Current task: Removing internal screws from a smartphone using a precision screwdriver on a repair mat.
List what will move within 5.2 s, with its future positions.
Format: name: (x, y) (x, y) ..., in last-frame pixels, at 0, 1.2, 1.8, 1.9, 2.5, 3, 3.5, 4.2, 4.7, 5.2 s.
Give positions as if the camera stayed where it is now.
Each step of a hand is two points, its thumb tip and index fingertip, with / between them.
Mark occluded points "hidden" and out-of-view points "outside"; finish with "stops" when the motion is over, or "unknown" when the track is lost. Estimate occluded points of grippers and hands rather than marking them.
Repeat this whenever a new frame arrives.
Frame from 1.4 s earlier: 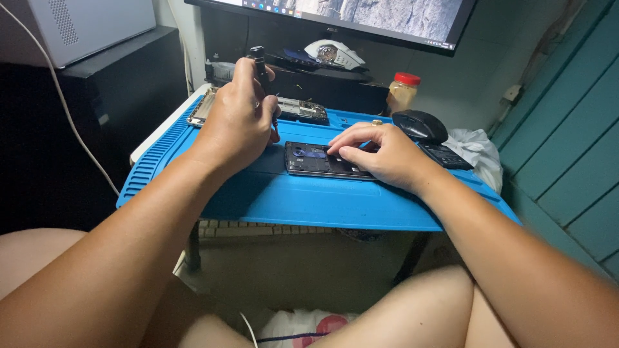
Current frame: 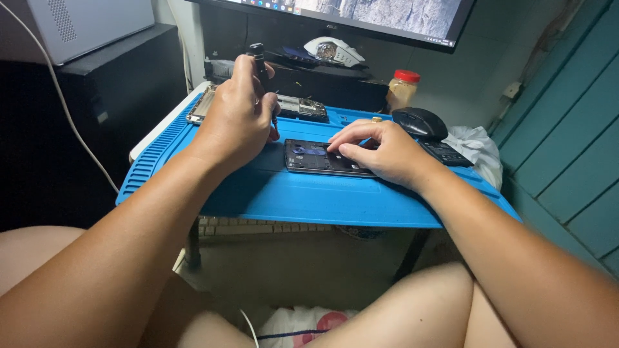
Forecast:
black precision screwdriver: (264, 86) (265, 86) (265, 86) (265, 86) (265, 85) (273, 83) (274, 93) (283, 96) (286, 97) (292, 99)
left hand: (273, 95)/(270, 76) (273, 94)/(270, 75) (273, 95)/(268, 76) (273, 94)/(268, 75) (273, 93)/(269, 74) (283, 95)/(276, 72) (287, 112)/(273, 51) (298, 112)/(282, 47) (300, 116)/(287, 50) (305, 122)/(301, 52)

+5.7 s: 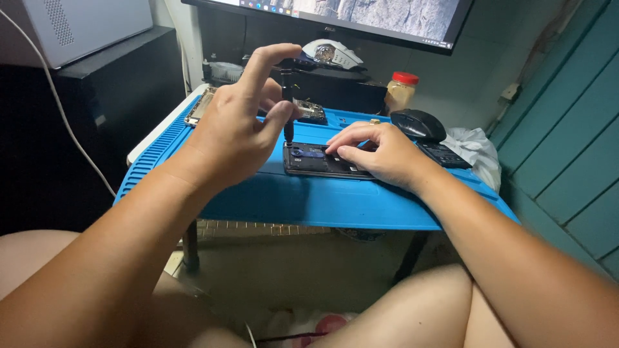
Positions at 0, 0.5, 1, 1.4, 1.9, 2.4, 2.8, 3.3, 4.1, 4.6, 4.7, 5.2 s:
black precision screwdriver: (288, 101) (287, 99) (288, 100) (287, 100) (265, 103) (244, 82) (208, 70) (218, 128) (211, 140) (205, 148) stops
opened smartphone with white label: (335, 161) (335, 161) (335, 161) (335, 161) (335, 161) (335, 161) (335, 161) (335, 160) (352, 160) (350, 125) (353, 127) (364, 124)
black plastic phone midframe: (328, 159) (328, 159) (328, 159) (328, 159) (328, 159) (328, 159) (328, 159) (329, 158) (344, 156) (351, 119) (354, 120) (363, 117)
left hand: (293, 102)/(298, 50) (294, 106)/(295, 50) (294, 113)/(297, 49) (296, 107)/(296, 45) (275, 102)/(248, 30) (258, 88)/(242, 79) (222, 67)/(213, 61) (227, 144)/(213, 137) (278, 108)/(281, 85) (345, 161)/(348, 139) (350, 168)/(350, 143) (362, 175)/(367, 155)
right hand: (337, 149)/(328, 155) (337, 150)/(328, 156) (337, 149)/(328, 155) (337, 150)/(328, 156) (338, 150)/(328, 156) (338, 149)/(327, 155) (337, 149)/(326, 152) (325, 175)/(322, 142) (336, 140)/(334, 149) (368, 102)/(335, 105) (366, 96)/(338, 106) (389, 83)/(346, 102)

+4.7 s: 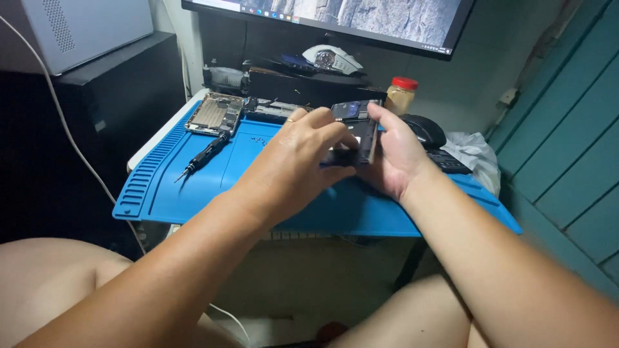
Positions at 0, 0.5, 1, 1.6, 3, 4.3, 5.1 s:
opened smartphone with white label: (353, 134) (364, 132) (360, 130) (360, 131) (356, 139) (357, 152) (362, 149)
black plastic phone midframe: (354, 128) (363, 125) (357, 122) (357, 123) (354, 133) (336, 108) (262, 89)
left hand: (351, 175)/(350, 151) (362, 182)/(368, 163) (371, 189)/(367, 165) (372, 193)/(358, 169) (381, 199)/(354, 182) (344, 115)/(326, 125) (232, 79)/(252, 82)
right hand: (366, 103)/(338, 112) (389, 90)/(346, 109) (375, 87)/(339, 118) (368, 86)/(326, 118) (377, 85)/(330, 96) (370, 89)/(332, 107) (374, 92)/(337, 96)

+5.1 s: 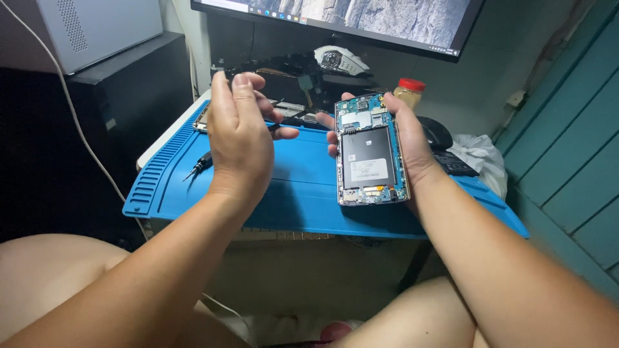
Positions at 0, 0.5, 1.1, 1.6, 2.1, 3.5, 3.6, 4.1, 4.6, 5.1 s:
opened smartphone with white label: (368, 150) (373, 151) (368, 151) (365, 149) (357, 143) stops
black plastic phone midframe: (271, 89) (328, 106) (355, 114) (359, 127) (361, 135) stops
left hand: (241, 79)/(260, 83) (310, 119)/(320, 128) (345, 134)/(342, 146) (343, 156)/(330, 140) (344, 177)/(337, 150) (348, 181)/(344, 148) (347, 181)/(341, 149) (350, 183)/(344, 144) (351, 184)/(345, 145) (351, 190)/(348, 146)
right hand: (381, 93)/(344, 97) (386, 94)/(339, 121) (376, 100)/(356, 104) (397, 86)/(354, 105) (432, 96)/(386, 97) (394, 108)/(376, 96) (393, 107)/(376, 97) (394, 107)/(374, 99) (392, 108)/(376, 102) (389, 102)/(371, 100)

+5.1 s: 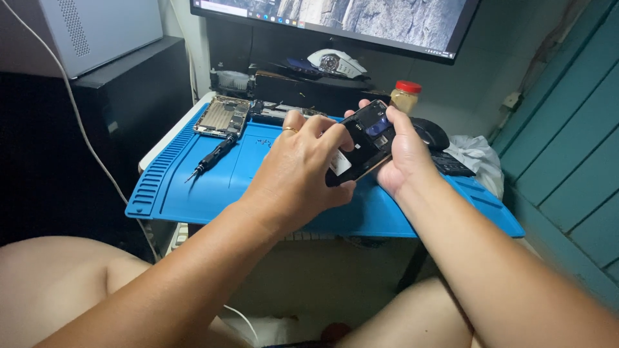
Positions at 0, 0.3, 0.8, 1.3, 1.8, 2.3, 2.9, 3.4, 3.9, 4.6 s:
opened smartphone with white label: (357, 144) (358, 145) (358, 143) (351, 140) (348, 148) (339, 148) (329, 165) (336, 135) (329, 122) (322, 111)
black plastic phone midframe: (362, 139) (364, 140) (364, 138) (358, 136) (354, 142) (345, 142) (333, 157) (343, 133) (336, 121) (330, 112)
left hand: (350, 191)/(346, 147) (349, 192)/(353, 152) (350, 189)/(356, 151) (343, 158)/(335, 136) (317, 141)/(322, 157) (317, 125)/(321, 149) (333, 127)/(330, 145) (307, 126)/(311, 138) (293, 98)/(301, 111) (306, 123)/(294, 128)
right hand: (386, 104)/(368, 102) (389, 101)/(375, 103) (398, 102)/(366, 102) (400, 108)/(364, 102) (397, 108)/(371, 97) (375, 103)/(354, 99) (356, 112)/(342, 112) (392, 110)/(376, 103) (383, 106)/(372, 115) (378, 107)/(366, 105)

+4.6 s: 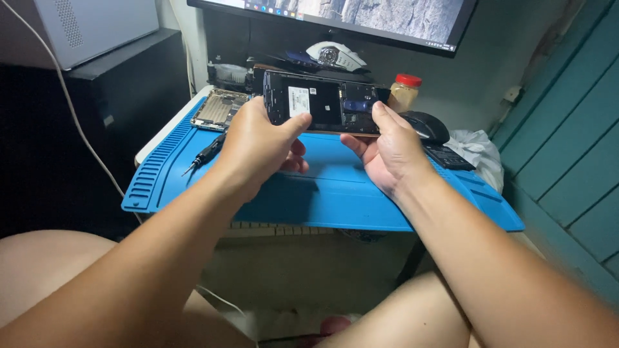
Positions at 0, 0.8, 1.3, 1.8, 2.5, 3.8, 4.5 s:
opened smartphone with white label: (322, 104) (318, 99) (319, 94) (320, 92) (321, 95) (325, 123) (320, 125)
black plastic phone midframe: (330, 105) (326, 100) (327, 95) (328, 93) (329, 96) (333, 124) (328, 126)
left hand: (306, 116)/(294, 121) (309, 113)/(287, 115) (311, 116)/(281, 111) (281, 94)/(296, 105) (272, 91)/(295, 106) (274, 87)/(294, 104) (269, 76)/(296, 103)
right hand: (379, 101)/(366, 98) (327, 125)/(343, 106) (319, 125)/(343, 109) (342, 107)/(349, 104) (376, 98)/(358, 105) (371, 99)/(365, 108) (367, 93)/(354, 107)

